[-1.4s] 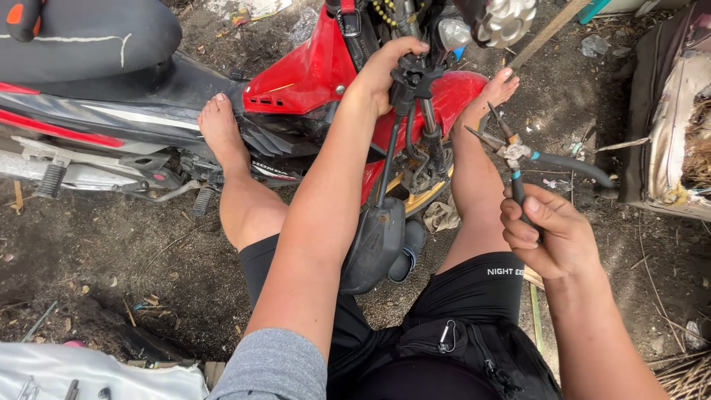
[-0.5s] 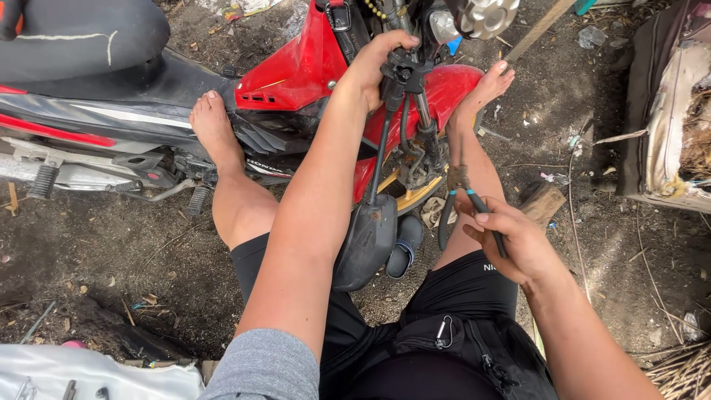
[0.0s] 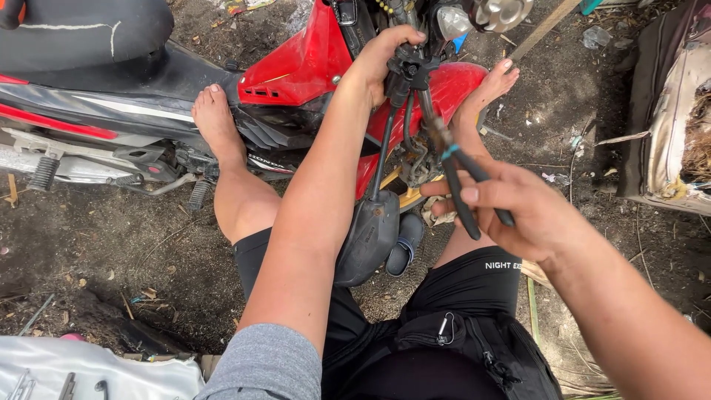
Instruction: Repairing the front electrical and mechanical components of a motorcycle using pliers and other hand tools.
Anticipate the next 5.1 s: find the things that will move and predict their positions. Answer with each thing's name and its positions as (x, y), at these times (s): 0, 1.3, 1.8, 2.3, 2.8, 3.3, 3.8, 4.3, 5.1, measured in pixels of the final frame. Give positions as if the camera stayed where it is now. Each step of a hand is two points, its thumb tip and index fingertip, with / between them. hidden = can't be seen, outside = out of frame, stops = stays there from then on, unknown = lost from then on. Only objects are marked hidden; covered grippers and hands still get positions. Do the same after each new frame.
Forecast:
needle-nose pliers with black and teal handles: (450, 150) (443, 106) (435, 99) (431, 94) (433, 88) (428, 89) (429, 94) (424, 99) (414, 100)
left hand: (415, 34)/(421, 47) (412, 35)/(422, 45) (412, 33)/(422, 43) (413, 35)/(423, 41) (414, 34)/(424, 45) (412, 35)/(423, 41) (413, 33)/(421, 45) (410, 39)/(419, 50) (398, 36)/(406, 44)
right hand: (471, 199)/(441, 172) (467, 117)/(439, 131) (451, 98)/(428, 123) (447, 92)/(437, 85) (456, 73)/(441, 103) (448, 81)/(428, 100) (440, 93)/(427, 115) (431, 95)/(424, 127) (419, 94)/(405, 120)

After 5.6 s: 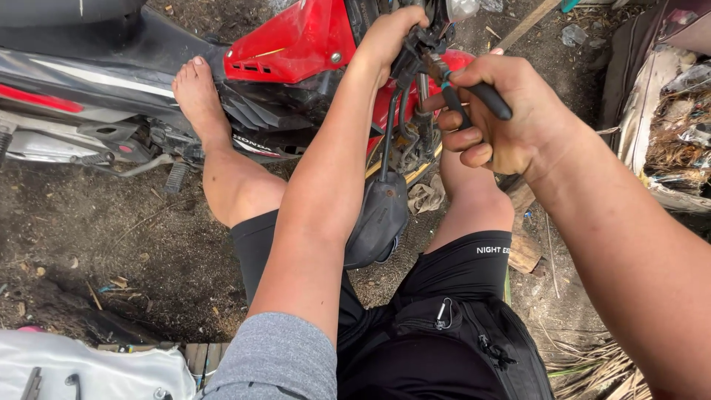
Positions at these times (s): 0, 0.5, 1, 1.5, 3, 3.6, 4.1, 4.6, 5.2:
needle-nose pliers with black and teal handles: (447, 79) (446, 81) (447, 88) (445, 78) (447, 83) (451, 78) (448, 88) (444, 89) (475, 144)
left hand: (419, 16)/(425, 31) (422, 17)/(428, 30) (421, 20)/(428, 34) (424, 19)/(432, 35) (427, 18)/(434, 37) (425, 18)/(431, 38) (423, 23)/(431, 37) (423, 19)/(433, 37) outside/(441, 16)
right hand: (461, 74)/(432, 104) (465, 70)/(453, 100) (485, 89)/(470, 102) (461, 97)/(450, 117) (466, 95)/(464, 117) (469, 78)/(467, 109) (469, 95)/(460, 118) (457, 109)/(456, 125) (501, 188)/(475, 153)

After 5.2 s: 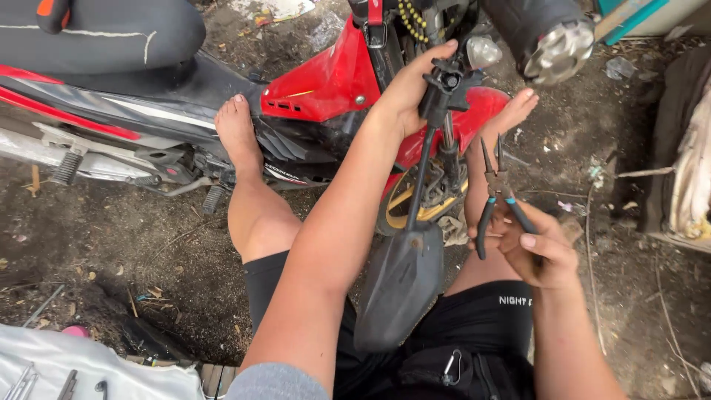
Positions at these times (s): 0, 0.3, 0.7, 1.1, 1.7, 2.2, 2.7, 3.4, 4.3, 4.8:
needle-nose pliers with black and teal handles: (499, 193) (475, 180) (434, 194) (435, 207) (435, 208) (436, 209) (442, 204) (436, 209) (462, 205) (517, 194)
black side mirror with brake master cylinder bracket: (417, 202) (408, 216) (418, 223) (419, 223) (420, 222) (410, 218) (407, 214) (397, 210) (401, 207) (417, 212)
left hand: (448, 45)/(464, 62) (437, 46)/(443, 75) (439, 47)/(454, 68) (441, 52)/(459, 65) (441, 53)/(454, 66) (445, 55)/(456, 69) (443, 53)/(450, 69) (448, 55)/(459, 68) (438, 52)/(443, 74) (450, 57)/(458, 71)
right hand: (527, 242)/(499, 203) (496, 212)/(471, 183) (453, 217)/(435, 196) (447, 218)/(436, 212) (444, 218)/(433, 213) (444, 220)/(434, 216) (459, 231)/(441, 206) (452, 232)/(434, 215) (475, 236)/(460, 210) (574, 266)/(516, 201)

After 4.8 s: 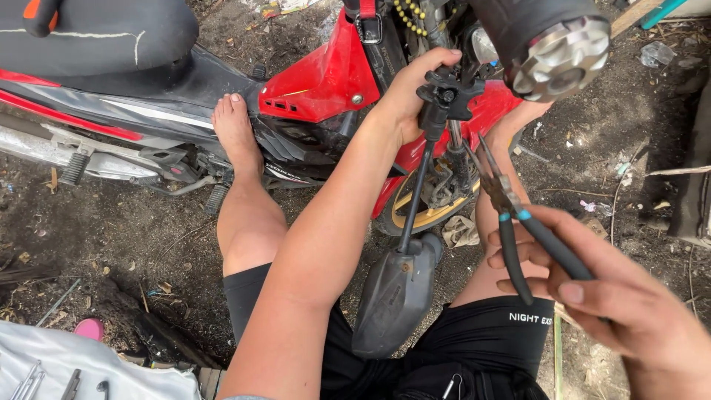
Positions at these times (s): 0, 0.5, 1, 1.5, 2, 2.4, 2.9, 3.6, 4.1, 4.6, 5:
needle-nose pliers with black and teal handles: (511, 211) (480, 151) (475, 147) (472, 137) (469, 140) (468, 141) (463, 141) (464, 135) (472, 132) (461, 130) (464, 135)
black side mirror with brake master cylinder bracket: (410, 219) (409, 216) (409, 216) (412, 218) (425, 218) (426, 215) (422, 214) (420, 210) (427, 204) (421, 202) (420, 202)
left hand: (448, 52)/(458, 67) (440, 51)/(451, 67) (440, 54)/(452, 67) (440, 55)/(452, 69) (434, 56)/(445, 76) (431, 55)/(442, 75) (432, 53)/(443, 73) (437, 46)/(449, 66) (439, 45)/(452, 63) stops
right hand: (568, 297)/(511, 218) (515, 214)/(479, 170) (508, 201)/(479, 193) (507, 184)/(491, 207) (495, 167)/(470, 162) (495, 162)/(464, 163) (483, 170)/(462, 165) (501, 164)/(470, 151) (498, 154)/(479, 169) (497, 136)/(482, 158) (496, 146)/(483, 162)

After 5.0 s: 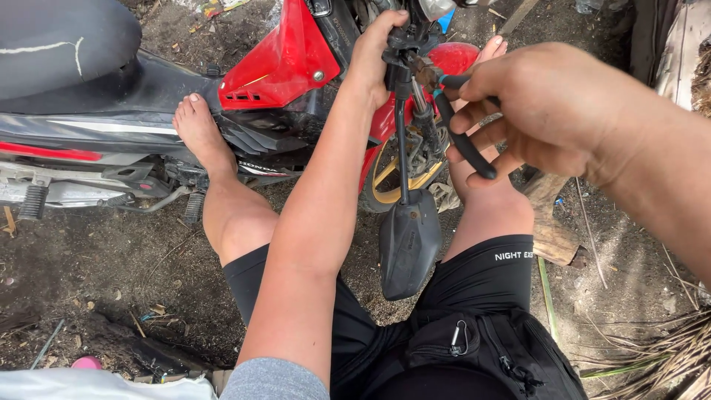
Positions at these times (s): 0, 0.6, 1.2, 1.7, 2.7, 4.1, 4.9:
needle-nose pliers with black and teal handles: (438, 86) (435, 74) (427, 76) (425, 81) (417, 82) (421, 90) (416, 92)
black side mirror with brake master cylinder bracket: (403, 172) (400, 173) (397, 172) (396, 172) (398, 172) (389, 172) (392, 173)
left hand: (395, 12)/(408, 28) (393, 15)/(406, 33) (391, 22)/(402, 37) (396, 24)/(411, 39) (386, 22)/(416, 44) (390, 14)/(401, 29) (394, 22)/(407, 38)
right hand: (469, 89)/(459, 108) (458, 67)/(452, 100) (450, 66)/(443, 89) (460, 84)/(452, 107) (441, 71)/(442, 102) (451, 93)/(433, 104) (441, 102)/(430, 117)

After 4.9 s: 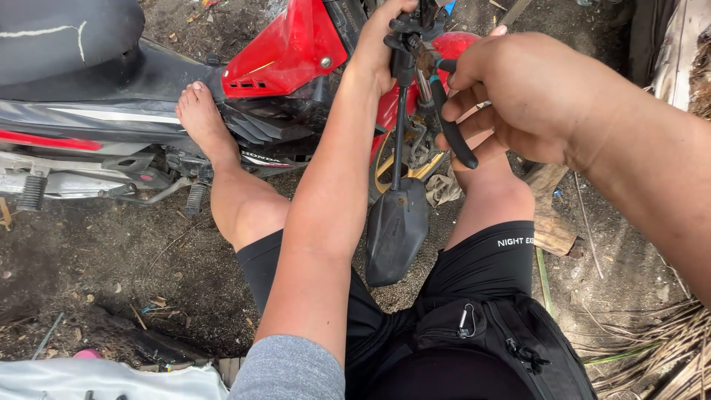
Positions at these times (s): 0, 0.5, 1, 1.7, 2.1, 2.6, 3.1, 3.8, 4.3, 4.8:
needle-nose pliers with black and teal handles: (434, 70) (431, 67) (433, 69) (434, 69) (438, 61) (437, 56) (433, 60) (441, 83) (436, 72) (436, 70)
right hand: (460, 80)/(447, 96) (461, 67)/(456, 93) (457, 77)/(451, 105) (461, 84)/(451, 113) (468, 54)/(478, 85) (467, 29)/(479, 72) (453, 64)/(460, 82) (458, 94)/(448, 121) (455, 64)/(446, 109) (467, 56)/(457, 97)

